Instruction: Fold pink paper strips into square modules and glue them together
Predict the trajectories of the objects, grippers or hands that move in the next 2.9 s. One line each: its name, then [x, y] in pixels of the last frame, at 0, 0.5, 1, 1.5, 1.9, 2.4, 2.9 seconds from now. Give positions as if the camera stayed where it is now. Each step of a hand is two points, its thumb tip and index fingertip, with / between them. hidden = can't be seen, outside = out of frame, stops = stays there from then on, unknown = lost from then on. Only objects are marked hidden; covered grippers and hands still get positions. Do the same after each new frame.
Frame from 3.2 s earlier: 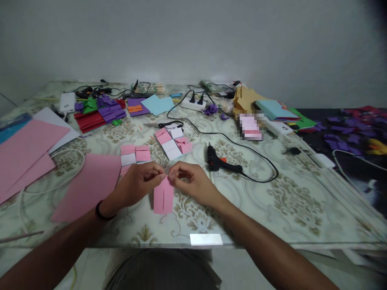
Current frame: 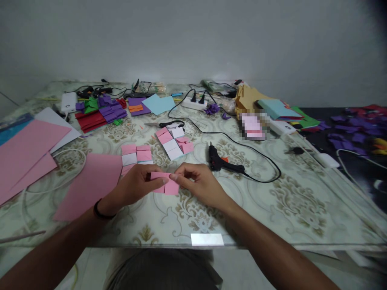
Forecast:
folded pink paper strip: [165, 183] [163, 179] [163, 179] [163, 177] [168, 186] [167, 192] [159, 182]
left hand: [167, 179]/[160, 186] [166, 172]/[166, 175] [164, 175]/[147, 181] [164, 174]/[146, 180] [169, 185]/[156, 190] [166, 180]/[161, 192] [158, 169]/[143, 183]
right hand: [170, 175]/[177, 183] [170, 172]/[176, 180] [166, 176]/[177, 184] [168, 173]/[182, 185] [173, 172]/[174, 176] [172, 183]/[174, 184] [179, 174]/[181, 173]

